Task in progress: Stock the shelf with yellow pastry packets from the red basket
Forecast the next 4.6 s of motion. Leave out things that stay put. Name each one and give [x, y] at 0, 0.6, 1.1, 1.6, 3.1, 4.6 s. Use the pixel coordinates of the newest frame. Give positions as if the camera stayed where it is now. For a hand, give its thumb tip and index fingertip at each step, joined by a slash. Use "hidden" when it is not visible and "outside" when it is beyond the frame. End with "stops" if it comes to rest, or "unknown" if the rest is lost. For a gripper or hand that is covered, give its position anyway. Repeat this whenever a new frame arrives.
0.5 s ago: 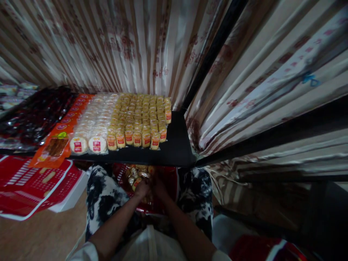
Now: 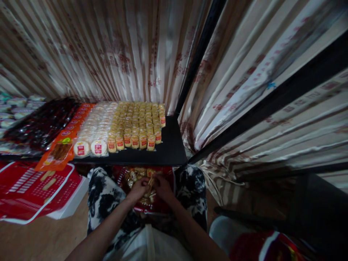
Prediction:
yellow pastry packet with red label: [151, 182] [154, 171] [163, 157] [171, 140] hidden [163, 124]
left hand: [149, 187]/[150, 182] [150, 170]/[154, 168] [159, 158]/[158, 153] [167, 138]/[172, 129] unknown
right hand: [155, 183]/[152, 176] [161, 169]/[159, 165] [169, 158]/[167, 157] [171, 146]/[173, 140] unknown

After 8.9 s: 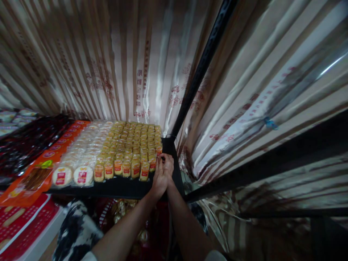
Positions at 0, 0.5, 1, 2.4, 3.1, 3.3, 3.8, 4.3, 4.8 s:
yellow pastry packet with red label: hidden hidden hidden hidden [130, 220] [134, 223] [151, 215] [168, 183] [167, 162]

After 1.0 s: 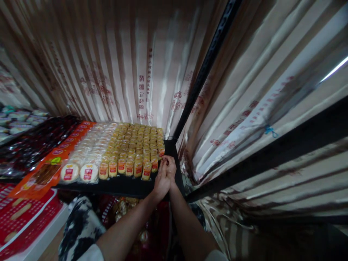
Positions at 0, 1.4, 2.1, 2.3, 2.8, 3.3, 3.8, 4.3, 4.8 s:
yellow pastry packet with red label: hidden hidden [131, 219] [135, 220] [152, 209] [167, 180] [167, 162] [162, 159] [161, 160]
right hand: [160, 168]/[157, 161] [127, 237]/[128, 236] unknown

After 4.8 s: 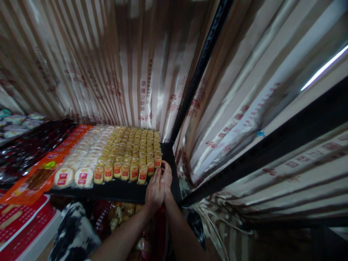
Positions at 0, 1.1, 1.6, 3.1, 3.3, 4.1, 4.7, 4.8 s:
yellow pastry packet with red label: hidden hidden hidden hidden hidden [136, 220] [141, 221] [144, 221]
left hand: [161, 179]/[161, 169] [163, 180]/[161, 170] [147, 207]/[154, 201] [126, 224]/[131, 221] [125, 223]/[130, 217] [125, 227]/[131, 215] [129, 228]/[134, 216] [130, 228]/[135, 217]
right hand: [162, 170]/[161, 162] [161, 170]/[161, 162] [164, 168]/[168, 159] unknown

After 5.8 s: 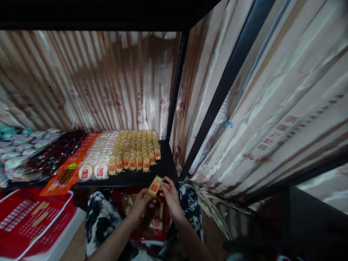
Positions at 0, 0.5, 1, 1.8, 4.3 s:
yellow pastry packet with red label: [155, 186] [160, 167] [159, 157] stops
left hand: [155, 194]/[154, 192] [158, 177]/[156, 176] [160, 166]/[161, 161] [160, 165]/[161, 160] unknown
right hand: [161, 182]/[163, 178] [162, 167]/[163, 165] [161, 157]/[162, 155] [161, 160]/[161, 159] [145, 212]/[144, 211]

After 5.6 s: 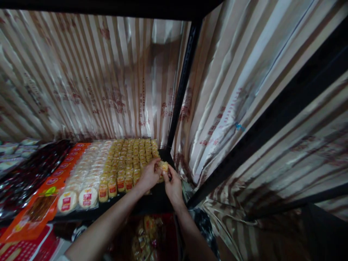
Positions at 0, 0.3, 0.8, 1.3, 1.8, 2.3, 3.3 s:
yellow pastry packet with red label: [164, 167] [165, 152] [161, 146] [159, 146] stops
left hand: [159, 169]/[161, 160] [161, 154]/[164, 148] [159, 148]/[162, 149] [157, 150]/[160, 149] [156, 151]/[160, 147] [135, 184]/[140, 172] [120, 197]/[116, 184]
right hand: [165, 171]/[166, 164] [167, 154]/[168, 149] [164, 147]/[164, 144] [161, 148]/[161, 145] [159, 148]/[161, 145] [164, 145]/[165, 144] [107, 175]/[106, 167]

